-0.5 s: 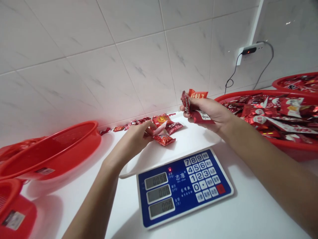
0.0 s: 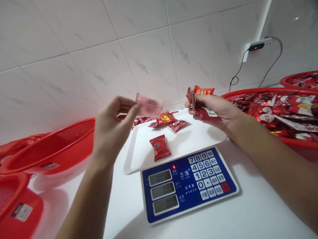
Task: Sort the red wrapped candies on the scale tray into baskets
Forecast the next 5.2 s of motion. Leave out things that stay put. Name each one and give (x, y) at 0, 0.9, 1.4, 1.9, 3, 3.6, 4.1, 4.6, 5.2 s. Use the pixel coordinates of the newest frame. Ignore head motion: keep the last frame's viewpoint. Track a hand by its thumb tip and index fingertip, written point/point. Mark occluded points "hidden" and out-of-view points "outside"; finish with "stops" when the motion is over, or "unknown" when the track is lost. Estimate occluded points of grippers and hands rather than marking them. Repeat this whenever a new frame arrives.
pink wrapped candy: (149, 105) (157, 106) (181, 96) hidden (190, 97) (183, 108) (168, 115) (162, 125) (173, 139)
small dark red patterned candy: (191, 100) (186, 105) (197, 97) hidden (200, 102) (194, 111) (183, 117) (187, 114) (177, 113)
orange wrapped candy: (204, 91) (198, 93) (212, 82) hidden (210, 90) (201, 98) (193, 104) (196, 102) (193, 101)
red candy with white rectangular label: (208, 114) (209, 121) (220, 114) hidden (212, 114) (209, 121) (203, 128) (203, 124) (199, 130)
square red candy: (160, 147) (160, 147) (160, 147) (160, 147) (150, 130) hidden hidden hidden hidden
red and gold candy: (165, 119) (165, 119) (165, 119) (165, 119) (148, 114) hidden hidden hidden hidden
flat red candy with white print: (177, 125) (177, 125) (177, 125) (177, 125) (169, 122) hidden hidden hidden hidden
left hand: (143, 106)/(139, 109) (153, 107)/(147, 112) (170, 121)/(166, 108) (173, 137)/(177, 127) (163, 117)/(159, 119) unknown
right hand: (187, 96)/(189, 97) (180, 97)/(179, 99) (194, 82)/(196, 86) unknown

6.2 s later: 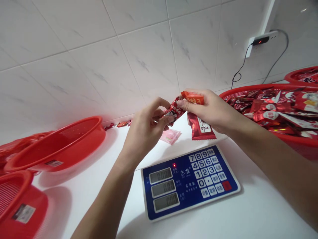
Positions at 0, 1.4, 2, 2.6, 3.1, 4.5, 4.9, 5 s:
small dark red patterned candy: (173, 112) (175, 124) stops
orange wrapped candy: (193, 98) (172, 103) (182, 113) (190, 122) stops
red candy with white rectangular label: (202, 127) (208, 129) (194, 127) (158, 100) (160, 134) stops
shiny red candy: hidden hidden hidden hidden hidden (170, 108) (156, 113) (160, 121)
dark red candy with calligraphy label: hidden hidden hidden hidden hidden (180, 99) (185, 88) (187, 88)
red candy with yellow label: hidden hidden hidden hidden hidden (201, 124) (209, 117) (209, 118)
left hand: (173, 116)/(172, 113) (170, 111)/(167, 113) (195, 124)/(190, 128) (156, 110)/(154, 110) (155, 107)/(151, 114) (178, 117)/(167, 109) (163, 117)/(156, 113) (161, 121)/(155, 118)
right hand: (172, 101)/(177, 107) (174, 108)/(174, 109) (177, 92)/(175, 95) (210, 90)/(208, 90) (238, 121)/(226, 118) (171, 108)/(173, 105) (181, 96)/(182, 95) (183, 93)/(186, 93)

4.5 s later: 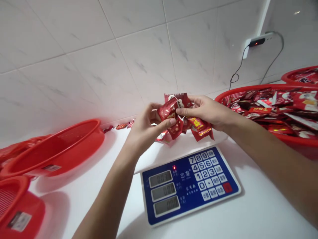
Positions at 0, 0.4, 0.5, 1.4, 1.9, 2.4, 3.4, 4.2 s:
shiny red candy: (168, 111) (154, 116) (158, 124) (157, 131) (157, 131) (157, 131) hidden hidden
dark red candy with calligraphy label: (179, 102) (183, 91) (185, 91) (205, 66) (185, 98) (182, 105) hidden hidden
red candy with yellow label: (200, 127) (207, 119) (207, 120) (202, 138) (199, 149) (174, 127) stops
small red candy: hidden hidden hidden hidden (202, 90) (198, 97) (195, 91) (162, 114)
long narrow red candy: hidden hidden hidden (203, 104) (201, 116) (201, 119) (188, 121) (196, 121)
red candy with round white label: hidden hidden hidden (220, 107) (217, 117) (216, 121) (206, 123) (212, 124)
left hand: (177, 120)/(166, 112) (162, 120)/(155, 115) (160, 123)/(154, 120) (298, 216)/(283, 188) (206, 156)/(209, 159) (163, 115)/(164, 116) (170, 112)/(169, 113) (166, 117)/(166, 116)
right hand: (170, 111)/(171, 108) (180, 99)/(181, 98) (181, 96)/(184, 96) (197, 76)/(201, 76) (184, 102)/(191, 100) (183, 109)/(189, 108) (169, 91)/(175, 101) (173, 96)/(178, 109)

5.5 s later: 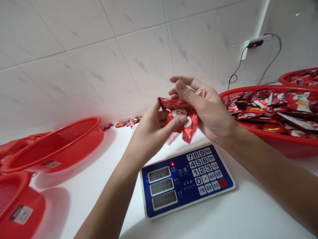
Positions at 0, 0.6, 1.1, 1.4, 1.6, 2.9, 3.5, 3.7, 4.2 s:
long narrow red candy: (172, 104) (184, 87) (191, 79) (199, 85) (196, 93) (197, 110) (206, 104) (204, 105) (201, 116)
red candy with round white label: (179, 119) (197, 103) (208, 97) (218, 102) (214, 108) (215, 110) (228, 107) (226, 108) (221, 116)
bright red candy with round label: (190, 128) hidden hidden hidden hidden (149, 145) (149, 145) hidden hidden
left hand: (191, 118)/(183, 106) (233, 194)/(239, 163) unknown
right hand: (174, 76)/(173, 81) (187, 78)/(191, 75) (194, 66)/(197, 64) (198, 70)/(199, 71) (191, 72)/(194, 76) (181, 91)/(183, 92) (194, 88)/(192, 87) (193, 87)/(191, 87) (188, 101)/(186, 98)

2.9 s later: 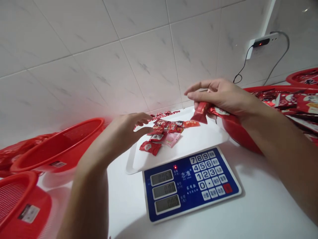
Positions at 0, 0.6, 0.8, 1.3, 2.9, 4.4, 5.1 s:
pink wrapped candy: (172, 139) (172, 139) (172, 139) hidden (153, 125) hidden hidden
orange wrapped candy: (191, 123) (191, 123) (191, 123) (191, 123) (181, 126) hidden hidden
long narrow red candy: (201, 112) (210, 106) (208, 107) (205, 118) (195, 135) (189, 131) (180, 124)
red candy with round white label: (220, 113) (236, 108) (234, 108) (229, 117) (211, 135) (208, 135) (199, 137)
bright red candy with round label: (150, 147) (150, 147) hidden hidden (154, 142) hidden hidden
left hand: (154, 128)/(155, 125) (169, 156)/(165, 119) (180, 146)/(174, 118) (183, 132)/(184, 126) (158, 108)/(154, 107) unknown
right hand: (185, 93)/(186, 94) (198, 90)/(195, 89) (197, 89)/(194, 89) (192, 103)/(189, 100) (185, 129)/(183, 129) (177, 120)/(176, 116) (171, 109)/(168, 109)

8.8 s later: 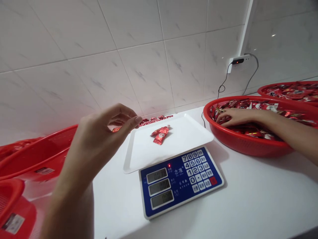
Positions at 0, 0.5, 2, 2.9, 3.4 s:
dark red candy with white lettered label: hidden hidden hidden (157, 134) (149, 120)
bunch of red candies with white labels: hidden hidden (223, 104) (167, 124) (182, 112)
left hand: (139, 119)/(138, 124) (137, 119)/(135, 124) (142, 122)/(141, 126) (155, 125)/(154, 133) (144, 122)/(146, 124)
right hand: (218, 125)/(217, 126) (221, 115)/(220, 119) (220, 102)/(218, 103) (150, 122)/(152, 124) (173, 111)/(173, 113)

